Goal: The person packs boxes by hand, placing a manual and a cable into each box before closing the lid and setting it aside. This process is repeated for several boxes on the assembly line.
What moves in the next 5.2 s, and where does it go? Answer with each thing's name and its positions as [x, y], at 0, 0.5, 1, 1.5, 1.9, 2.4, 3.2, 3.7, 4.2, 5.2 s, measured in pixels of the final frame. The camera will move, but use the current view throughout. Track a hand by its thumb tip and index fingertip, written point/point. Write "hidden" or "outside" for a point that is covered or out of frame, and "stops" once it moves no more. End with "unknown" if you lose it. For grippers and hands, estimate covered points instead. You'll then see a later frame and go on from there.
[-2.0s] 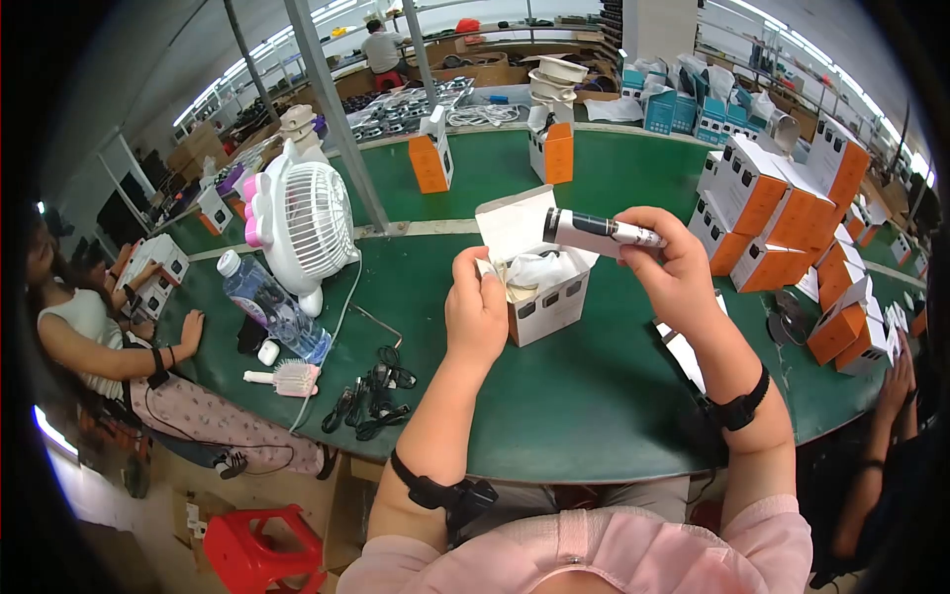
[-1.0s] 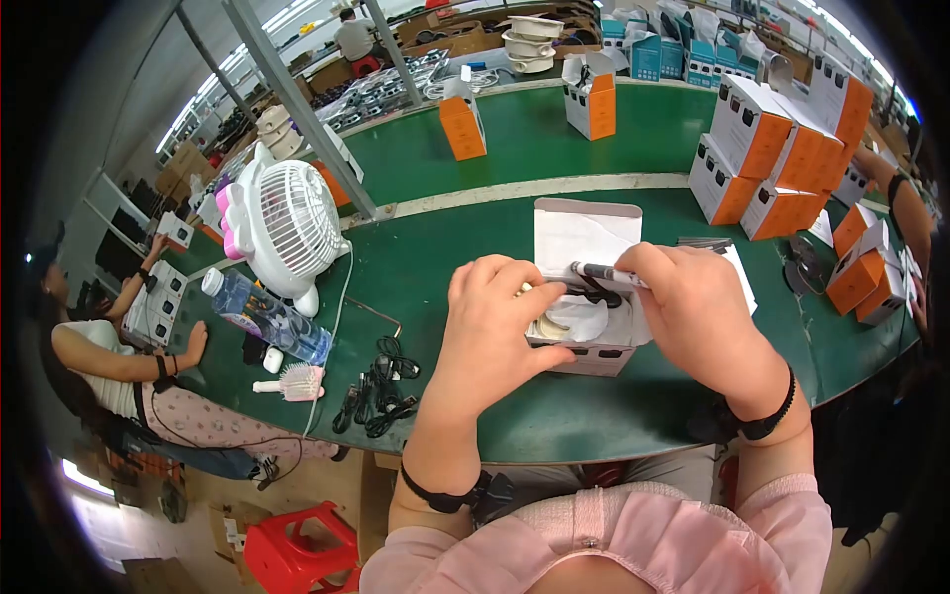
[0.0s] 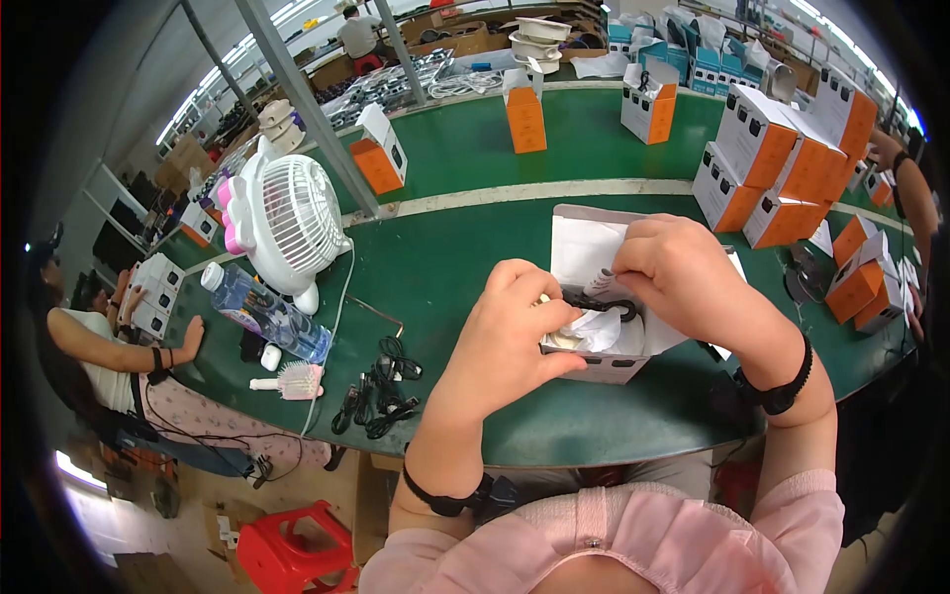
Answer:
white and orange product box: [597, 334] [597, 334] [598, 338] [601, 338] [608, 346] [612, 335] [616, 326] [622, 317] [566, 154] [697, 127]
white and orange product box: [378, 157] [378, 157] [378, 157] [378, 157] [378, 157] [378, 157] [378, 157] [378, 157] [378, 157] [611, 307]
left hand: [574, 367]/[576, 317] [574, 370]/[574, 322] [488, 256]/[487, 229] [575, 321]/[578, 289] [567, 363]/[576, 332] [572, 312]/[583, 297] [582, 336]/[597, 311] [582, 344]/[600, 322] [569, 285]/[552, 257] [605, 311]/[603, 284]
right hand: [629, 273]/[635, 278] [615, 306]/[606, 299] [650, 279]/[619, 258] [614, 308]/[600, 272] [663, 356]/[632, 321] [646, 325]/[626, 292] [652, 321]/[632, 300] [655, 342]/[641, 314] [574, 161]/[587, 139] [719, 288]/[718, 220]

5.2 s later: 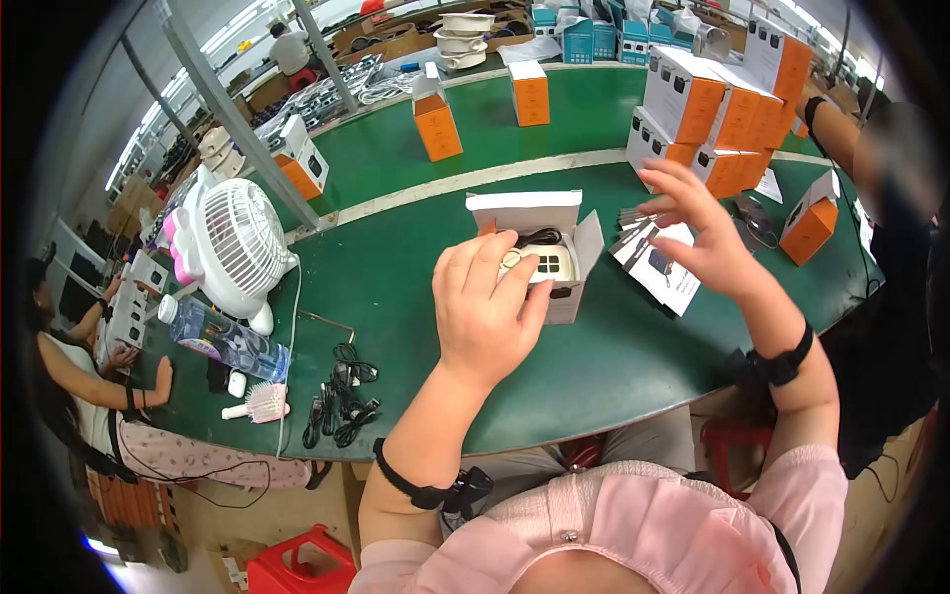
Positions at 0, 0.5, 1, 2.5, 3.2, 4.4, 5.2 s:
white and orange product box: [540, 275] [536, 285] [567, 277] [537, 269] [541, 274] [542, 276] [544, 282]
folded paper manual: [663, 270] [674, 273] [728, 260] [525, 202] hidden [543, 224] hidden
left hand: [539, 282]/[531, 255] [521, 281]/[518, 271] [566, 318]/[561, 291] [541, 304]/[510, 238] [544, 305]/[526, 245] [553, 323]/[516, 265] [550, 308]/[528, 254]
right hand: [656, 242]/[642, 175] [696, 329]/[675, 295] [741, 268]/[728, 237] [584, 203]/[577, 196] [562, 252]/[556, 244] [568, 206]/[575, 205] [540, 237]/[542, 233]

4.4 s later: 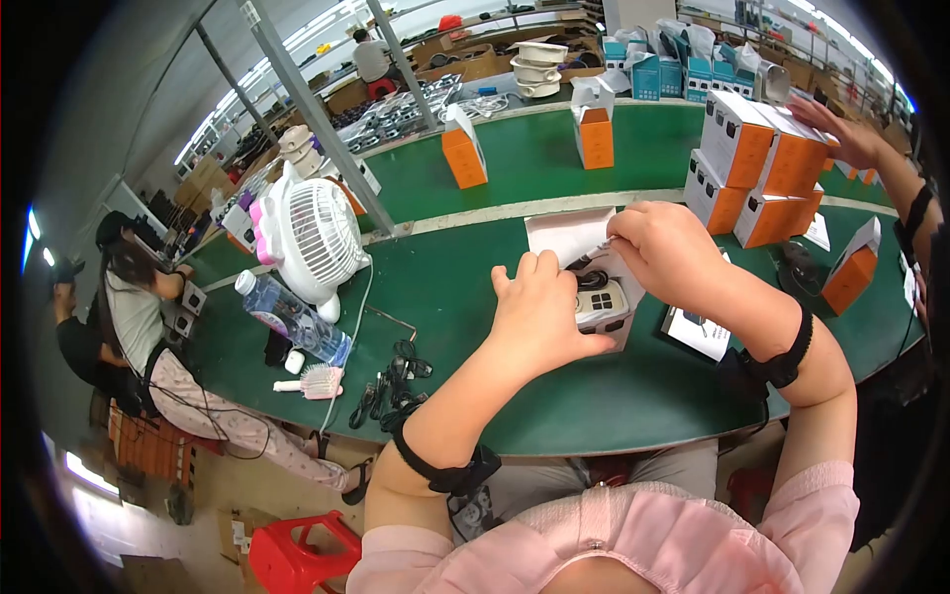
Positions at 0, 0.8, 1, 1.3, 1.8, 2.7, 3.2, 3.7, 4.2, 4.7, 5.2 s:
white and orange product box: [591, 301] [597, 307] [601, 309] [597, 329] [584, 326] [585, 334] [584, 322] [572, 322] [571, 331] [569, 331] [569, 320]
left hand: [595, 344]/[569, 289] [595, 331]/[580, 281] [593, 328]/[581, 279] [581, 338]/[566, 264] [572, 293]/[540, 250] [555, 324]/[561, 295] [568, 348]/[573, 303] [553, 282]/[527, 232] [557, 296]/[550, 278] [554, 330]/[567, 300] [556, 338]/[572, 315]
right hand: [617, 241]/[623, 241] [593, 267]/[595, 263] [591, 276]/[592, 269] [611, 273]/[588, 257] [591, 293]/[588, 245] [613, 312]/[584, 290] [622, 315]/[589, 296] [618, 250]/[627, 223] [631, 266]/[613, 229] [620, 303]/[604, 288] [624, 328]/[596, 286]

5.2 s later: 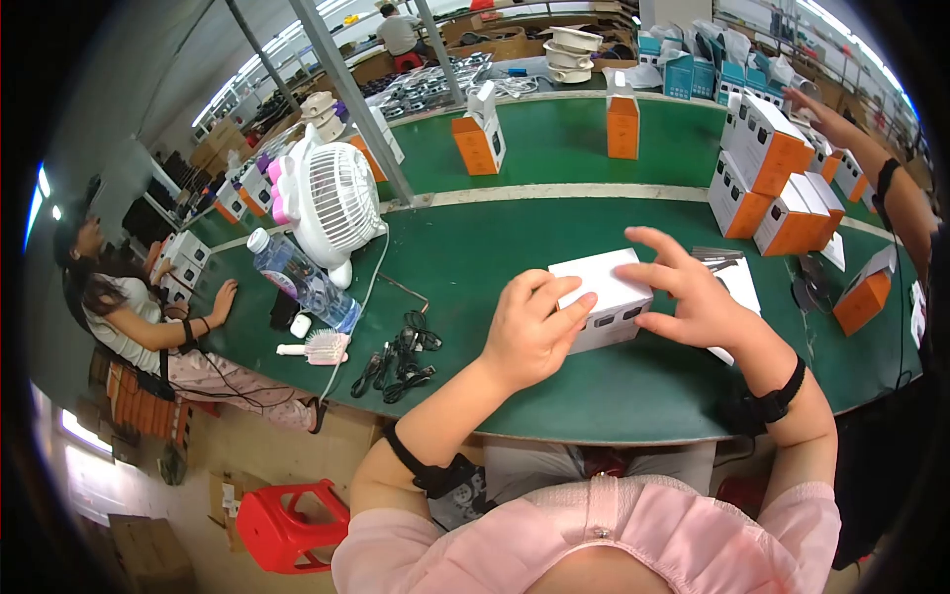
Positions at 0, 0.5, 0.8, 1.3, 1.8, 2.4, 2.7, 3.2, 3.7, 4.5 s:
white and orange product box: [600, 300] [582, 169] [563, 117] [587, 104] stops
white and orange product box: [478, 141] [478, 141] [478, 141] [525, 127] [533, 202] [602, 254] stops
folded paper manual: hidden hidden hidden hidden [700, 315] [715, 308] [726, 300] [731, 274] [646, 266] [633, 249]
left hand: [573, 321]/[593, 300] [566, 295]/[558, 279] [561, 293]/[554, 281] [562, 294]/[556, 283] [549, 274]/[528, 242] [586, 318]/[593, 296] [592, 327]/[602, 313] [628, 308]/[640, 294] [621, 264]/[630, 261] [615, 261]/[605, 242]
right hand: [643, 318]/[620, 273] [615, 177]/[632, 139] [595, 130]/[605, 96] [567, 123]/[561, 110] [621, 197]/[613, 188] [713, 358]/[702, 302] [715, 348]/[705, 317] [773, 256]/[754, 245] [674, 247]/[669, 238] [665, 254]/[675, 245]

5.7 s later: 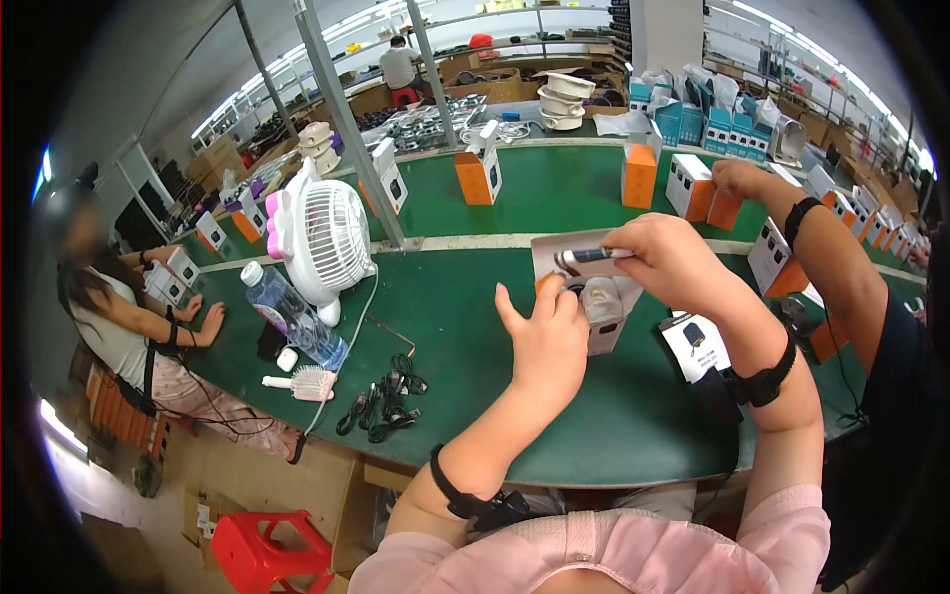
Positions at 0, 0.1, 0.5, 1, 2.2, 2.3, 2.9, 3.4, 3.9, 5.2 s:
white and orange product box: [591, 309] [590, 307] [583, 312] [587, 319] [590, 335] [589, 336] [598, 342] [595, 339] [588, 292] [789, 208]
white and orange product box: [384, 186] [384, 186] [384, 186] [384, 186] [384, 186] [384, 186] [384, 186] [384, 186] [384, 186] [608, 251]
folded paper manual: [591, 257] [582, 264] [581, 292] hidden hidden hidden hidden hidden hidden hidden
left hand: [577, 336]/[577, 309] [578, 340]/[577, 319] [581, 347]/[580, 328] [583, 349]/[586, 334] [554, 304]/[534, 272] [553, 304]/[524, 264] [572, 327]/[579, 312] [573, 330]/[577, 315] [555, 312]/[529, 279] [572, 321]/[556, 284]
right hand: [623, 259]/[611, 242] [613, 261]/[602, 252] [618, 299]/[614, 290] [581, 314]/[578, 305] [627, 299]/[628, 259] [612, 305]/[613, 260] [616, 323]/[597, 301] [613, 332]/[590, 304] [603, 290]/[591, 238] [654, 248]/[654, 241]

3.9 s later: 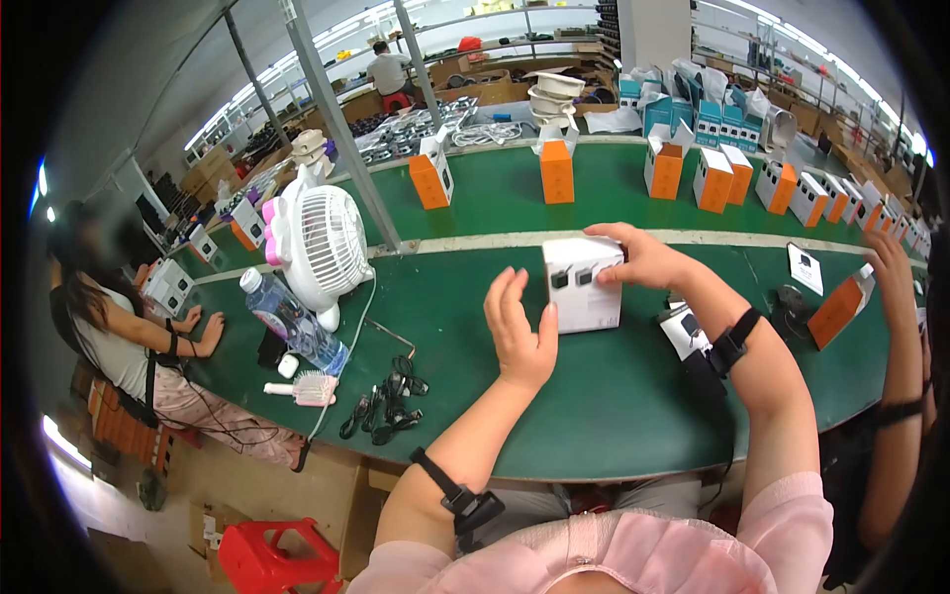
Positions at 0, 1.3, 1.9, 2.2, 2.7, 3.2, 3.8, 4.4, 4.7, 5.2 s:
white and orange product box: [583, 284] [777, 192] stops
white and orange product box: [557, 168] [617, 249] [634, 336] [620, 295] [616, 272] [616, 272] [616, 272] [616, 272] [623, 288] [605, 290]
folded paper manual: [686, 333] [686, 333] [686, 333] [686, 333] [706, 338] [698, 305] [619, 309] [637, 299] [672, 260] [696, 249]
left hand: [552, 307]/[526, 275] [569, 316]/[552, 280] [626, 360]/[629, 321] [637, 293]/[619, 264] [650, 324]/[643, 294] [598, 314]/[621, 269] [561, 285]/[594, 301] [605, 313]/[607, 287] [630, 265]/[628, 237] [586, 330]/[588, 284]
right hand: [599, 284]/[585, 234] [648, 241]/[647, 234] [677, 338]/[688, 341] [687, 301]/[696, 267] [704, 383]/[701, 366] [740, 302]/[721, 297] [667, 312]/[643, 289] [644, 313]/[630, 296] [679, 276]/[672, 257] [706, 264]/[701, 247]

